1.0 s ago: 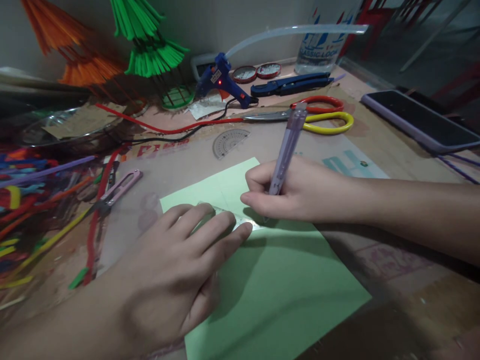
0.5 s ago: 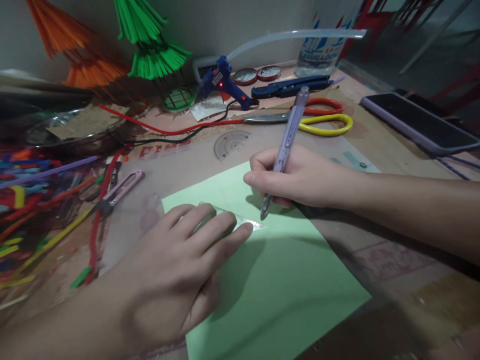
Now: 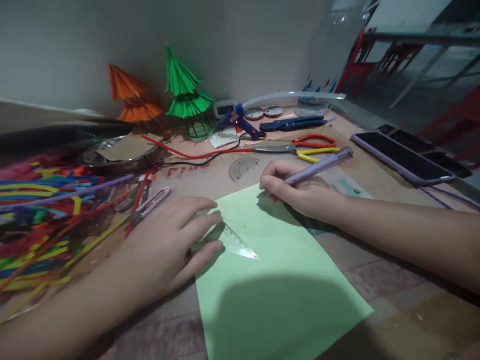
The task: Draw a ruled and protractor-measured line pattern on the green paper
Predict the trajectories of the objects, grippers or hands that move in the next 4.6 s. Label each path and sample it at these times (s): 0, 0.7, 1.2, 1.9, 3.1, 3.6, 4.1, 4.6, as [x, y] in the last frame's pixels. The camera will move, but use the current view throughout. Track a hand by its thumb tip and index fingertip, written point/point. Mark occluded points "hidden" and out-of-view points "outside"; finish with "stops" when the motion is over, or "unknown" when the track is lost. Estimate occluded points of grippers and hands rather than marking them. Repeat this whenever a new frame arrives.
purple pen: [311, 170] [298, 171] [293, 182] [281, 187] [277, 141] [260, 214] [262, 213] [251, 222]
green paper sheet: [270, 275] [270, 275] [270, 275] [270, 275] [244, 233] [274, 277] [274, 275] [263, 241]
clear triangular ruler: [233, 243] [233, 245] [205, 222] hidden hidden hidden hidden hidden
clear protractor: [244, 168] [244, 168] [244, 168] [244, 168] [259, 145] [243, 226] [242, 227] [232, 231]
left hand: [218, 240]/[219, 225] [223, 262]/[221, 228] [202, 238]/[188, 224] [213, 224]/[216, 190] [192, 195]/[208, 188] [215, 232]/[217, 225] [225, 222]/[216, 221] [211, 196]/[197, 217]
right hand: [256, 179]/[265, 191] [265, 159]/[262, 160] [261, 172]/[257, 170] [262, 184]/[259, 171] [255, 134]/[267, 127] [244, 210]/[249, 201] [242, 208]/[248, 200] [242, 206]/[238, 202]

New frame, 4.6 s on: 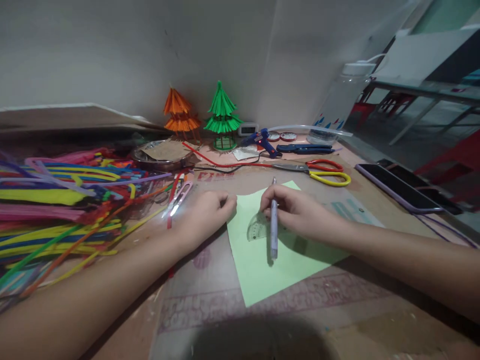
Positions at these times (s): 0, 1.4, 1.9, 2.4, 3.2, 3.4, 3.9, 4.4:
purple pen: [274, 224] [297, 238] [298, 239] [302, 241] [304, 245] stops
left hand: [237, 199]/[224, 215] [250, 241]/[258, 222] [251, 235]/[260, 219] unknown
right hand: [266, 210]/[264, 206] [279, 229]/[280, 229] [279, 229]/[280, 229] [281, 230]/[280, 232] [281, 230]/[282, 238] stops

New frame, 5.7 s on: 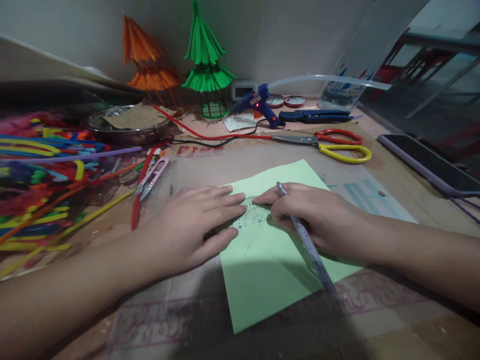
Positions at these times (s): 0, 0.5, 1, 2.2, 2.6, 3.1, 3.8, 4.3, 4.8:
left hand: [234, 229]/[245, 212] [235, 229]/[245, 212] [235, 227]/[244, 215] [227, 237]/[240, 224] [227, 238]/[241, 223] [227, 238]/[240, 226] [224, 239]/[239, 225] [226, 237]/[240, 225] [221, 239]/[239, 227]

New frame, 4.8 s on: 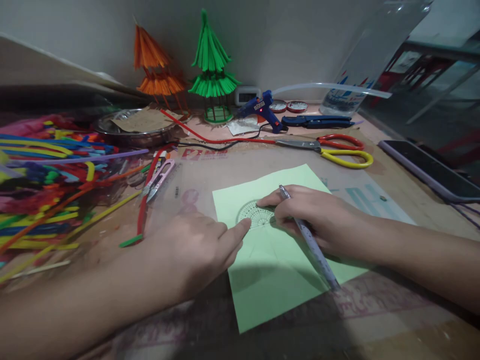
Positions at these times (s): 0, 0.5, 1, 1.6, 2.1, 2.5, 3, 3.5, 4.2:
purple pen: [308, 238] [309, 238] [326, 184] [275, 167] [276, 169] [274, 170] stops
left hand: [226, 241]/[243, 229] [218, 248]/[238, 239] [229, 245]/[230, 249] [220, 247]/[230, 246] [219, 250]/[230, 246] [221, 248]/[234, 243] stops
right hand: [280, 225]/[280, 230] [279, 225]/[283, 231] [243, 206]/[237, 220] [230, 196]/[252, 200] [230, 196]/[251, 200] [227, 195]/[249, 200] stops

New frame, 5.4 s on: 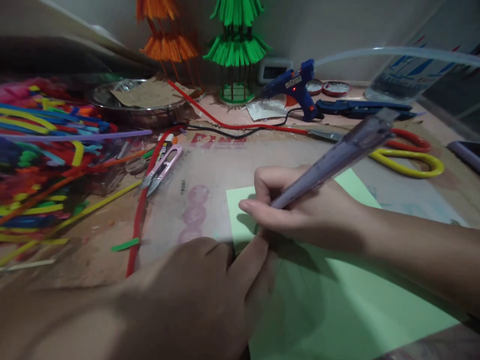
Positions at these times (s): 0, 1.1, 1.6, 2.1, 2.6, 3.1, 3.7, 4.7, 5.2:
purple pen: [326, 167] [314, 156] [315, 155] [313, 156] [313, 156] [313, 156] [314, 155] [315, 166] [314, 164]
left hand: [247, 282]/[271, 254] [235, 292]/[262, 254] [231, 290]/[262, 254] [223, 289]/[259, 255] [220, 289]/[260, 256] [219, 286]/[259, 254] [224, 286]/[257, 254] [249, 284]/[267, 254] [250, 294]/[268, 264]
right hand: [240, 204]/[276, 212] [242, 191]/[272, 201] [242, 192]/[274, 200] [243, 188]/[272, 199] [242, 188]/[272, 199] [243, 188]/[273, 199] [243, 188]/[270, 199] [247, 202]/[276, 211] [248, 201]/[277, 210]

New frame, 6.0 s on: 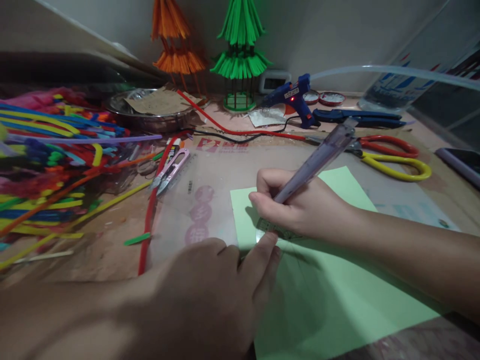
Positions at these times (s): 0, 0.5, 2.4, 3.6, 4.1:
purple pen: [311, 166] [308, 167] hidden [386, 94] [410, 76]
left hand: [245, 281]/[278, 255] [246, 284]/[278, 253] [240, 263]/[267, 248] unknown

